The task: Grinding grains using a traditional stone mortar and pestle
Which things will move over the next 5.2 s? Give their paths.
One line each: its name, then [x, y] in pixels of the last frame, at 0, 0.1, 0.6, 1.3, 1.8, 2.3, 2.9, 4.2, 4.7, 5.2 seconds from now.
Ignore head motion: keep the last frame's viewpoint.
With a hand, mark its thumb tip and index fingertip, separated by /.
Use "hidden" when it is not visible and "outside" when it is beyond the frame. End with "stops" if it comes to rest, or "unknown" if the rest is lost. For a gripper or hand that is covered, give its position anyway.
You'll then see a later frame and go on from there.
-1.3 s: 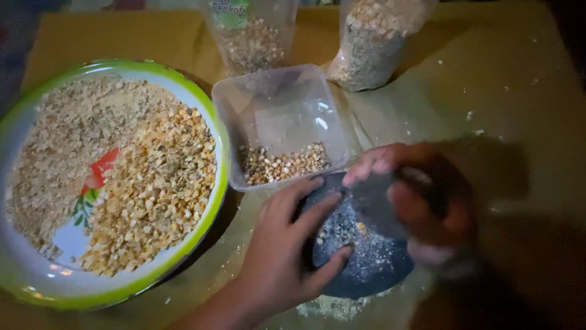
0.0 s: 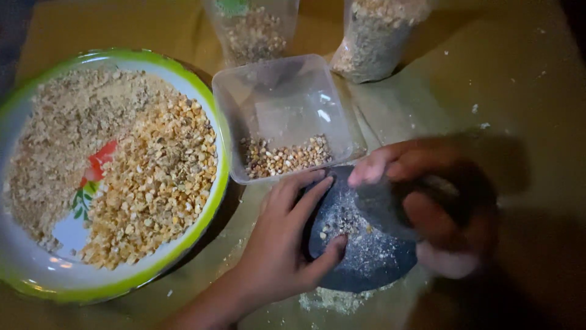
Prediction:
grey stone pestle: [399, 205] [389, 206] [394, 190] [418, 170] [401, 187] [399, 189] [401, 189] [406, 175] [404, 167] [409, 171]
left hand: [343, 241]/[332, 183] [345, 238]/[335, 183] [342, 232]/[334, 183] [358, 248]/[338, 187] [345, 246]/[344, 215] [375, 257]/[359, 224] [374, 231]/[370, 223] [151, 199]/[158, 179] [339, 263]/[333, 237] [375, 241]/[362, 208]
right hand: [404, 208]/[385, 179] [386, 206]/[371, 184] [411, 170]/[391, 154] [426, 144]/[420, 128] [411, 170]/[396, 155] [399, 174]/[386, 159] [403, 174]/[389, 161] [431, 137]/[412, 120] [422, 138]/[409, 121] [419, 138]/[408, 127]

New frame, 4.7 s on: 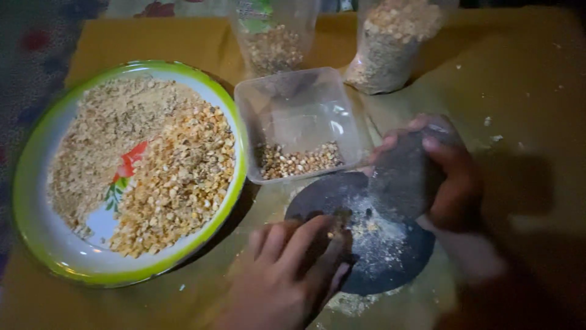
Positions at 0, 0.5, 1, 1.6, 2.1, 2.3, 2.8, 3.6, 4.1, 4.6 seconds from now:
grey stone pestle: [409, 171] [413, 174] [413, 171] [411, 171] [407, 172] [408, 172] [411, 179] [412, 180] [444, 147] [436, 146]
left hand: [344, 260]/[339, 234] [380, 241]/[368, 208] [385, 234]/[383, 218] [375, 243]/[360, 223] [378, 228]/[359, 231] [371, 235]/[364, 236] [332, 232]/[317, 234] [191, 199]/[194, 184] [289, 240]/[288, 214] [280, 242]/[285, 212]
right hand: [426, 144]/[415, 128] [423, 143]/[412, 133] [424, 143]/[412, 130] [420, 142]/[409, 131] [420, 142]/[410, 129] [422, 144]/[409, 132] [432, 173]/[417, 132] [442, 144]/[421, 123] [460, 107]/[445, 102] [437, 112]/[432, 110]

